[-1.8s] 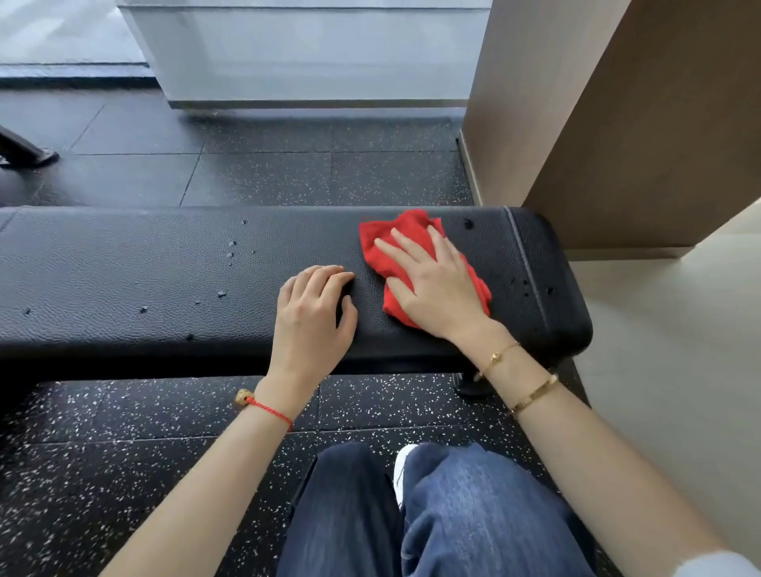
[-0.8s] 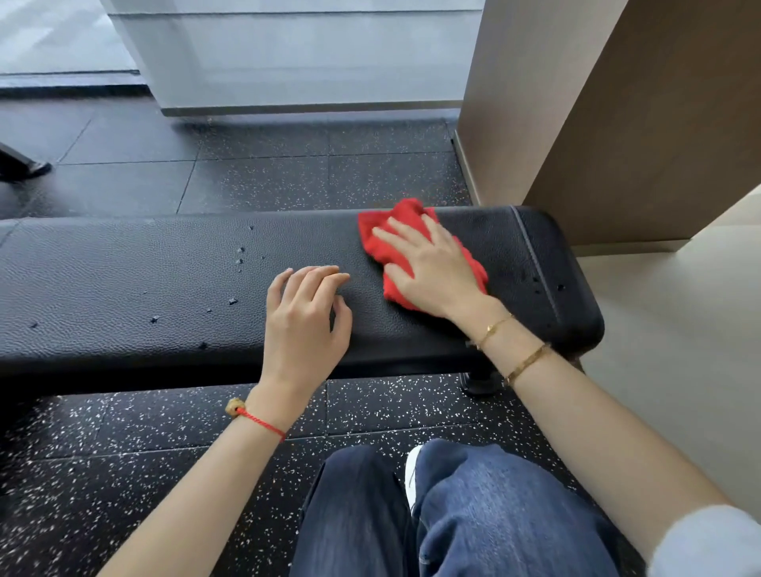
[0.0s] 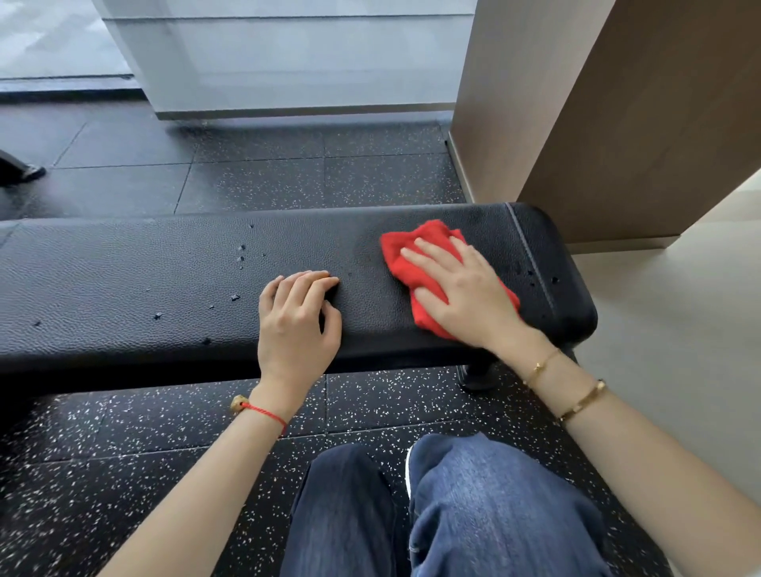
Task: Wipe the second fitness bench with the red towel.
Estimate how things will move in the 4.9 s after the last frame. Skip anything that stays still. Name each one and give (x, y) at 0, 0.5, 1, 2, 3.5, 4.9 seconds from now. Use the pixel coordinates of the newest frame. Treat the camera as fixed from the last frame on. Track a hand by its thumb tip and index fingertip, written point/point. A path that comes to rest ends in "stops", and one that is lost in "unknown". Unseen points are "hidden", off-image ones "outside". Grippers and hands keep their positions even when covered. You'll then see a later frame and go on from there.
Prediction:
red towel: (446, 278) (462, 298) (481, 295) (445, 268) (468, 250) (473, 297)
right hand: (420, 289)/(409, 252) (435, 312)/(426, 270) (449, 305)/(442, 265) (416, 279)/(404, 242) (433, 260)/(428, 221) (448, 318)/(431, 274)

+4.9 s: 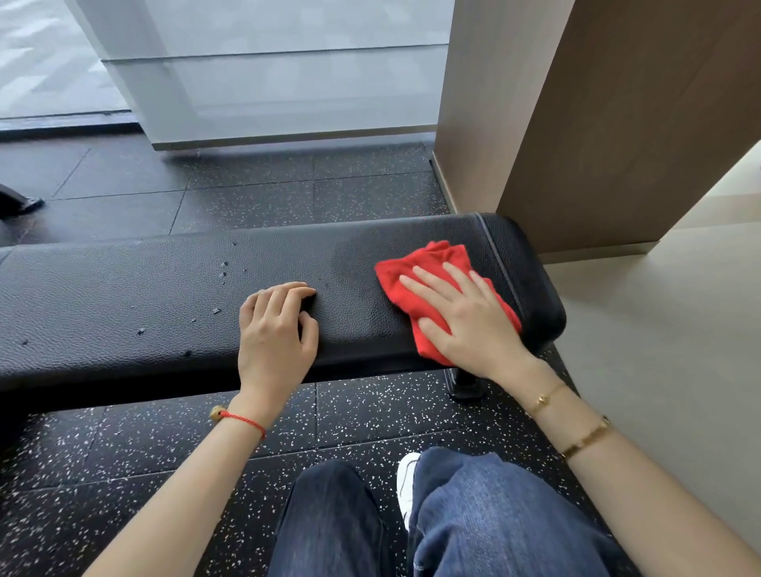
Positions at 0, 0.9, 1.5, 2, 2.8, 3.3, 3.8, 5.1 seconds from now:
red towel: (445, 301) (482, 249) (418, 250) (386, 266) (342, 277) (263, 253) (270, 239) (237, 308)
left hand: (302, 314)/(307, 296) (304, 313)/(309, 295) (295, 313)/(304, 292) (233, 322)/(240, 307) (235, 325)/(243, 314) (142, 296)/(152, 282) (114, 309)/(129, 289) (106, 321)/(123, 302)
right hand: (422, 322)/(405, 282) (450, 248)/(448, 221) (388, 253)/(380, 224) (356, 273)/(345, 242) (307, 286)/(298, 252) (234, 270)/(218, 238) (240, 255)/(227, 221) (197, 324)/(195, 282)

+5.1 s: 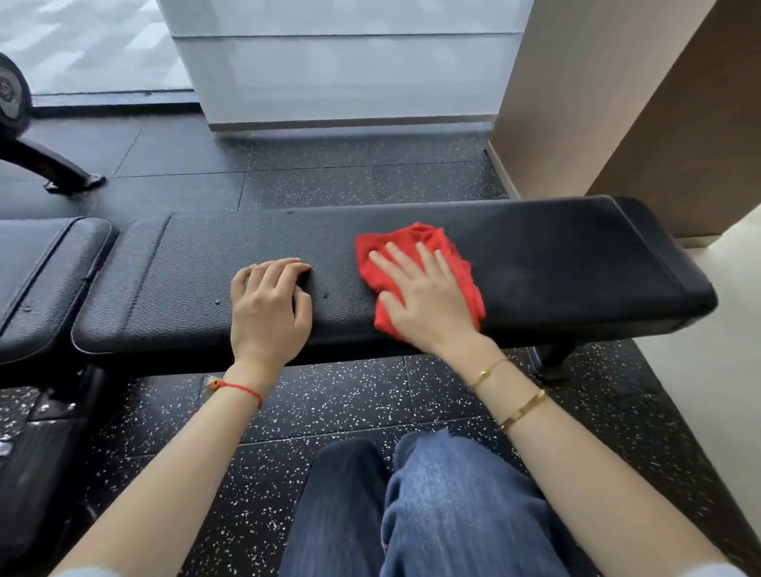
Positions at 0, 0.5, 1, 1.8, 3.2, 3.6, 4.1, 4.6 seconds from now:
red towel: (419, 280) (491, 259) (486, 254) (434, 234) (423, 272) (472, 238) (482, 259) (502, 277)
left hand: (296, 288)/(303, 271) (300, 290)/(305, 272) (303, 291)/(306, 273) (301, 289)/(305, 272) (300, 290)/(305, 272) (300, 290)/(305, 272) (327, 283)/(330, 265) (399, 286)/(402, 276)
right hand: (382, 294)/(374, 254) (459, 259)/(459, 225) (457, 258)/(451, 224) (400, 236)/(396, 205) (397, 289)/(378, 250) (439, 239)/(435, 210) (457, 266)/(447, 230) (478, 290)/(463, 249)

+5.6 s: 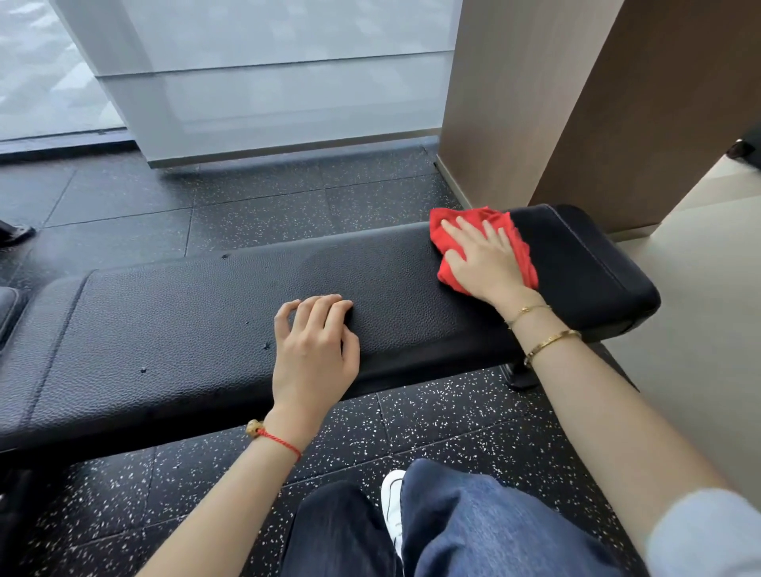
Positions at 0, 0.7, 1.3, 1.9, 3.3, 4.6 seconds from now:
red towel: (482, 251) (524, 247) (405, 285) (298, 332) (253, 336) (299, 323)
left hand: (340, 325)/(342, 308) (343, 325)/(346, 306) (292, 323)/(303, 307) (135, 354)/(143, 340) (134, 360)/(141, 341) (139, 364)/(144, 343)
right hand: (451, 250)/(445, 222) (491, 243)/(491, 217) (377, 296)/(358, 263) (281, 361)/(242, 329) (228, 367)/(194, 328) (264, 346)/(241, 305)

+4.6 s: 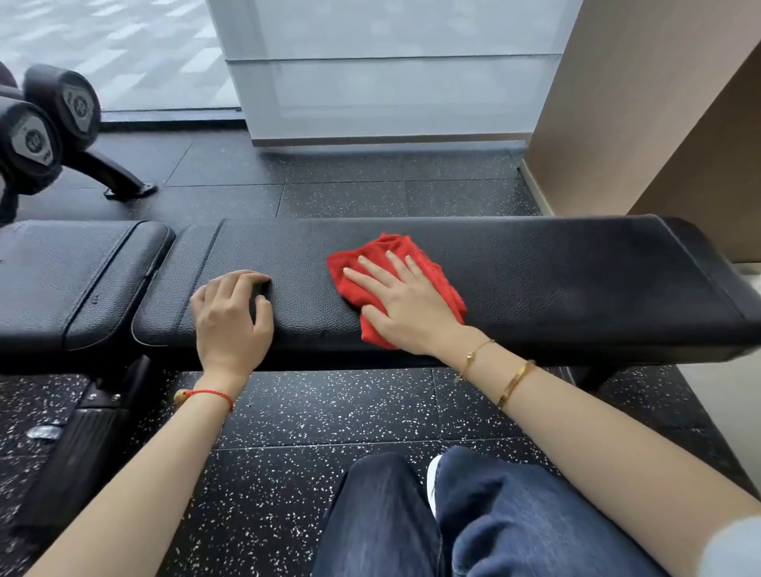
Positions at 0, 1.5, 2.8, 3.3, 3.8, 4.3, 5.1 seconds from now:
red towel: (396, 289) (285, 251) (329, 253) (341, 246) (307, 257) (298, 273) (318, 262)
left hand: (261, 299)/(264, 284) (202, 280)/(217, 267) (204, 288)/(216, 279) (193, 292)/(203, 280) (189, 294)/(203, 278) (199, 297)/(199, 279) (201, 301)/(197, 282)
right hand: (363, 303)/(348, 265) (251, 268)/(244, 232) (294, 255)/(296, 223) (310, 249)/(309, 218) (285, 272)/(272, 237) (272, 292)/(258, 254) (292, 271)/(284, 237)

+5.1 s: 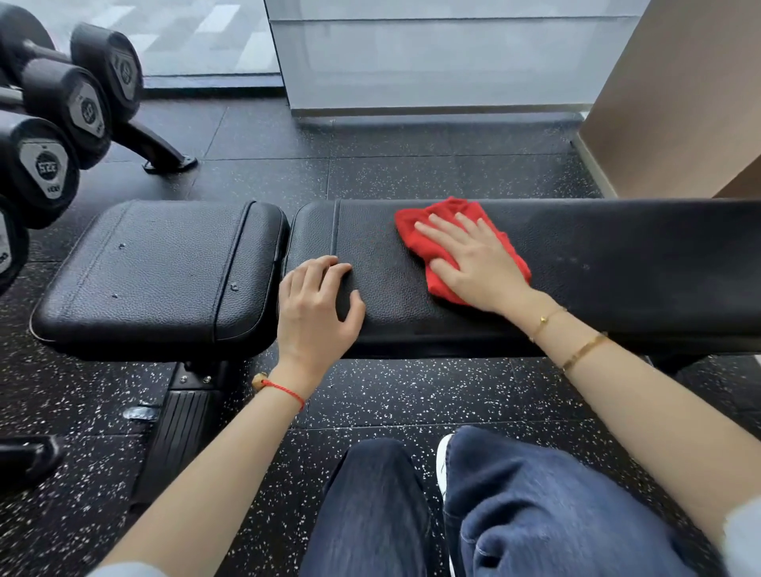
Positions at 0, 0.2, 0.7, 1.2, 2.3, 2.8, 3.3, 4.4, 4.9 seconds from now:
red towel: (460, 250) (437, 229) (495, 248) (489, 286) (497, 251) (586, 233) (579, 274) (637, 233) (590, 238)
left hand: (351, 291)/(341, 270) (348, 293)/(340, 272) (347, 291)/(343, 270) (346, 293)/(341, 273) (386, 292)/(381, 267) (444, 277)/(442, 265) (447, 281)/(442, 266) (520, 267)/(511, 252) (470, 263)/(471, 245)
right hand: (433, 259)/(420, 224) (402, 233)/(397, 199) (462, 251)/(459, 215) (463, 300)/(450, 257) (461, 250)/(461, 216) (555, 233)/(550, 202) (547, 285)/(534, 245) (602, 231)/(601, 199) (557, 237)/(551, 205)

